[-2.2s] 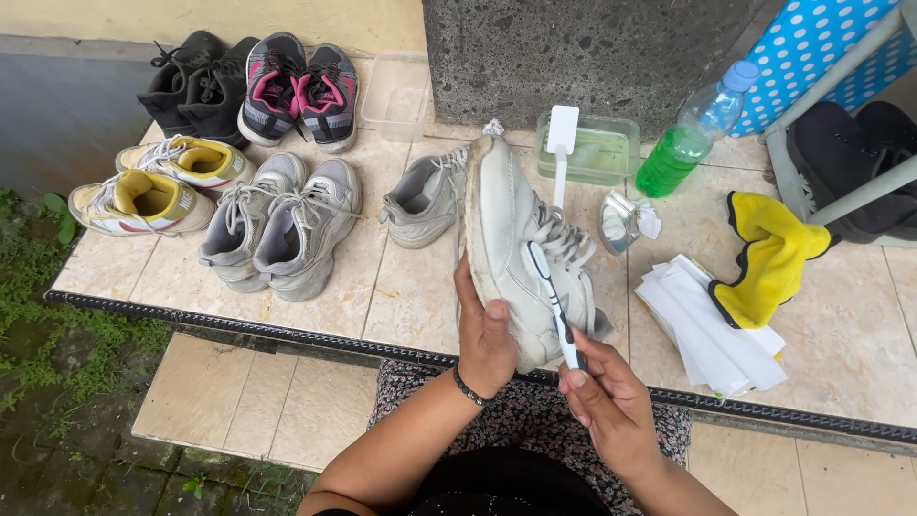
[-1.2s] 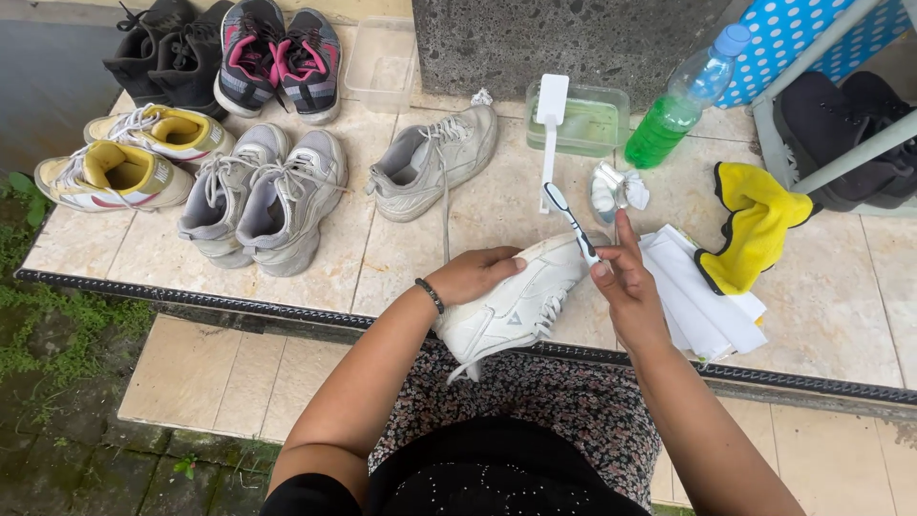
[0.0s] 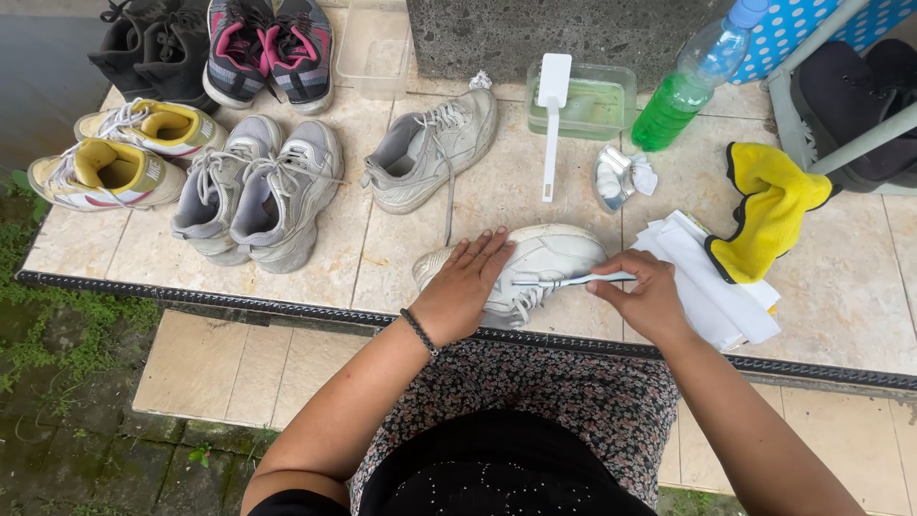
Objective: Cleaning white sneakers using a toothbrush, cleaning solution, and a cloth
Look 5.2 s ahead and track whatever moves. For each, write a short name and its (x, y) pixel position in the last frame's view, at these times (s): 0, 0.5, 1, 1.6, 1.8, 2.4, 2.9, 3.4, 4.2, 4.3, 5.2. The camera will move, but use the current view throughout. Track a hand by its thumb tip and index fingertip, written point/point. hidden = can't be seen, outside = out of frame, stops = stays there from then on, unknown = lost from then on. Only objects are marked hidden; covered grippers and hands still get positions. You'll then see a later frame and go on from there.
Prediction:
toothbrush: (576, 281) (576, 274) (584, 272) (559, 284) (567, 275) (575, 261) (577, 259) (561, 264) (563, 242) (593, 232) (591, 222)
left hand: (477, 309)/(511, 244) (481, 297)/(510, 238) (484, 297)/(509, 237) (506, 297)/(502, 230) (502, 296)/(501, 224) (494, 301)/(496, 222) (494, 307)/(496, 223) (501, 307)/(495, 211) (494, 313)/(479, 226) (496, 310)/(479, 227) (493, 304)/(485, 245)
right hand: (588, 288)/(594, 273) (588, 283)/(594, 272) (595, 278)/(600, 266) (568, 291)/(576, 280) (578, 282)/(583, 275) (587, 270)/(592, 262) (588, 269)/(594, 260) (573, 273)/(579, 262) (580, 242)/(581, 236) (610, 234)/(612, 228) (608, 220)/(612, 215)

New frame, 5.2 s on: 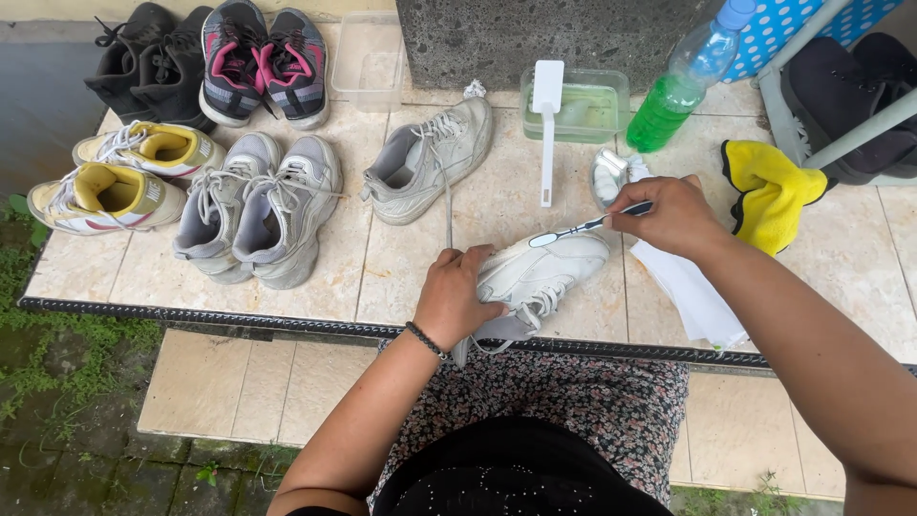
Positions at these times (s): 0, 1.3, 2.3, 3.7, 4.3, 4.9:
toothbrush: (592, 225) (612, 214) (603, 232) (580, 223) (584, 226) (590, 230)
left hand: (499, 311)/(487, 252) (497, 307)/(484, 249) (501, 307)/(488, 250) (495, 306)/(454, 249) stops
right hand: (609, 222)/(613, 218) (629, 216)/(629, 208) (620, 233)/(620, 222) (599, 220)/(604, 217) (599, 229)/(602, 217) (607, 230)/(605, 221)

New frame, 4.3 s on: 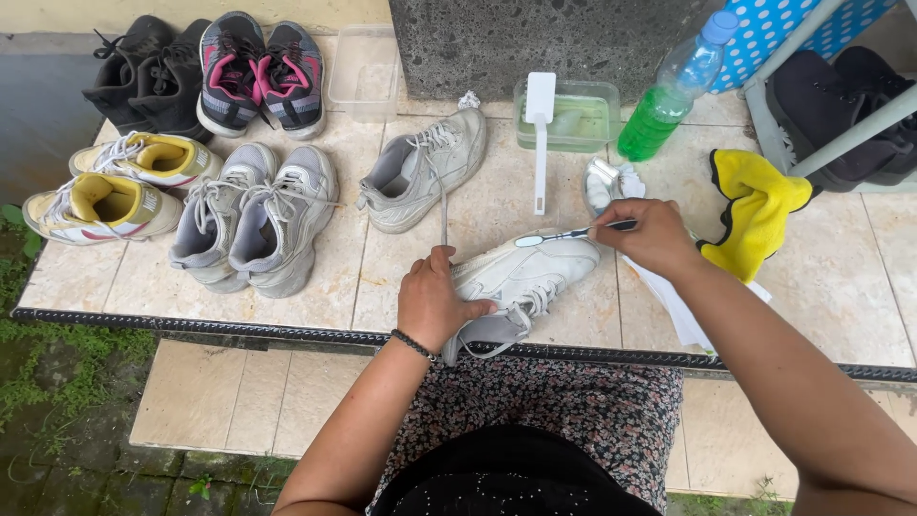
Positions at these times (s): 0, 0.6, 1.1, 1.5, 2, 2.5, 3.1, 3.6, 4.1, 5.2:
white sneaker: (514, 287) (513, 287) (510, 276) (512, 279) (509, 282) (491, 283) (490, 279) (491, 283) (486, 289) (500, 288)
toothbrush: (577, 232) (583, 236) (606, 247) (598, 243) (596, 243) (621, 236) (618, 240) (588, 246) (623, 241) (589, 247)
left hand: (489, 309)/(450, 254) (488, 309)/(451, 258) (564, 273)/(534, 218) (538, 254)/(518, 223) (533, 262)/(534, 228) (513, 262)/(509, 227) (506, 261)/(500, 227) (515, 265)/(515, 233) (502, 266)/(498, 232) (518, 269)/(519, 236)
right hand: (592, 236)/(595, 224) (599, 236)/(598, 227) (627, 259)/(623, 253) (613, 261)/(610, 248) (610, 243)/(609, 237) (632, 238)/(633, 233) (627, 241)/(627, 238) (599, 249)/(600, 244) (632, 245)/(631, 239) (602, 248)/(602, 244)

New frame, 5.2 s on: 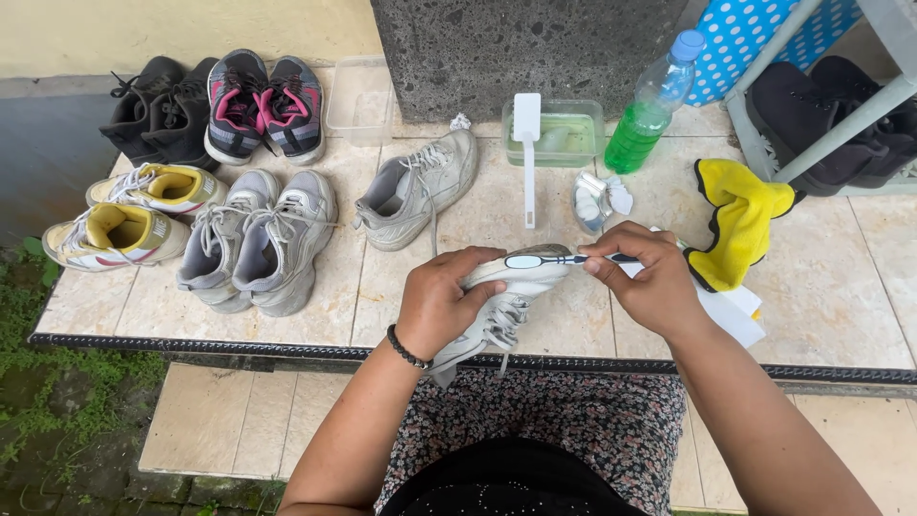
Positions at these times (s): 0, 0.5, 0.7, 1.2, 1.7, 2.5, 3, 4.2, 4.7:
white sneaker: (487, 302) (467, 304) (484, 305) (476, 309) (484, 307) (479, 305) (481, 306) (506, 302) (504, 304)
toothbrush: (572, 259) (599, 251) (577, 258) (583, 256) (591, 253) (588, 246) (596, 245) (583, 244) (577, 249)
left hand: (504, 284)/(502, 252) (481, 282)/(479, 249) (497, 283)/(498, 249) (494, 287)/(492, 252) (495, 280)/(491, 247) (497, 278)/(497, 245) (488, 280)/(481, 250) (531, 292)/(517, 251) (528, 289)/(516, 252)
right hand: (584, 260)/(584, 256) (608, 254)/(610, 250) (587, 259)/(588, 255) (593, 258)/(594, 254) (602, 255)/(601, 251) (601, 248)/(600, 244) (606, 248)/(605, 244) (596, 242)/(598, 239) (582, 249)/(581, 242)

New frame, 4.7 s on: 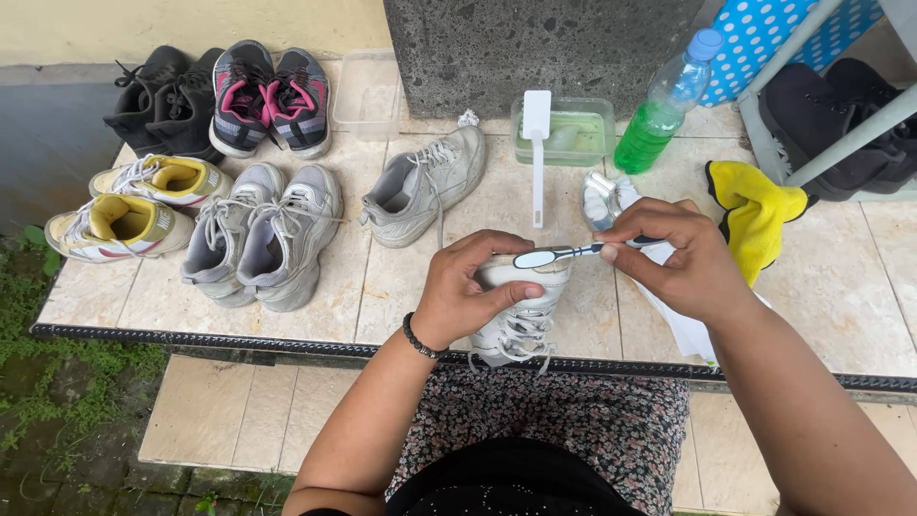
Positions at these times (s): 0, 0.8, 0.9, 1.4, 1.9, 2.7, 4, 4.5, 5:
white sneaker: (516, 304) (504, 296) (511, 301) (509, 302) (499, 293) (497, 289) (506, 292) (516, 294) (515, 289)
toothbrush: (590, 249) (613, 241) (598, 245) (599, 238) (612, 237) (600, 234) (579, 229) (583, 221) (585, 212)
left hand: (541, 289)/(529, 251) (519, 277)/(507, 237) (531, 281)/(520, 245) (529, 281)/(517, 245) (509, 269)/(496, 232) (503, 260)/(490, 224) (526, 262)/(506, 225) (545, 267)/(528, 232) (543, 258)/(526, 225)
right hand: (596, 250)/(596, 243) (623, 242)/(626, 237) (609, 245)/(612, 240) (604, 239)/(604, 233) (621, 237)/(621, 234) (605, 237)/(607, 232) (591, 229)/(593, 221) (603, 216)/(598, 211) (604, 208)/(602, 206)

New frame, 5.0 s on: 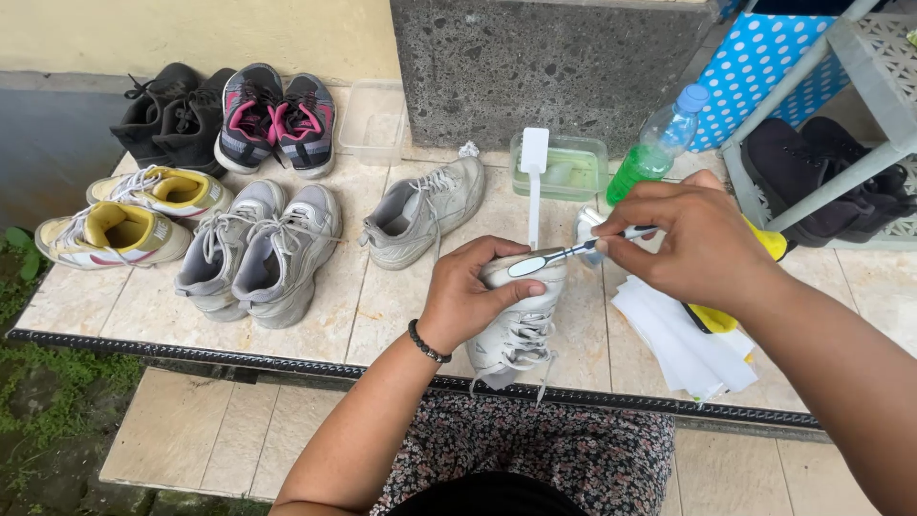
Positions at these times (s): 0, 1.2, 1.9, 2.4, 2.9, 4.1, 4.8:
white sneaker: (513, 317) (494, 309) (482, 304) (478, 306) (484, 309) (502, 303) (494, 298)
toothbrush: (583, 247) (574, 249) (595, 236) (558, 247) (563, 245) (562, 230) (573, 230)
left hand: (541, 288)/(525, 256) (511, 276)/(496, 242) (484, 267)/(475, 229) (484, 266)/(472, 232) (498, 277)/(490, 241) (528, 257)/(503, 223) (513, 248)/(485, 218)
right hand: (601, 244)/(599, 242) (583, 252)/(583, 246) (605, 243)/(602, 235) (566, 250)/(562, 246) (569, 248)/(568, 245) (577, 227)/(580, 228) (586, 228)/(589, 231)

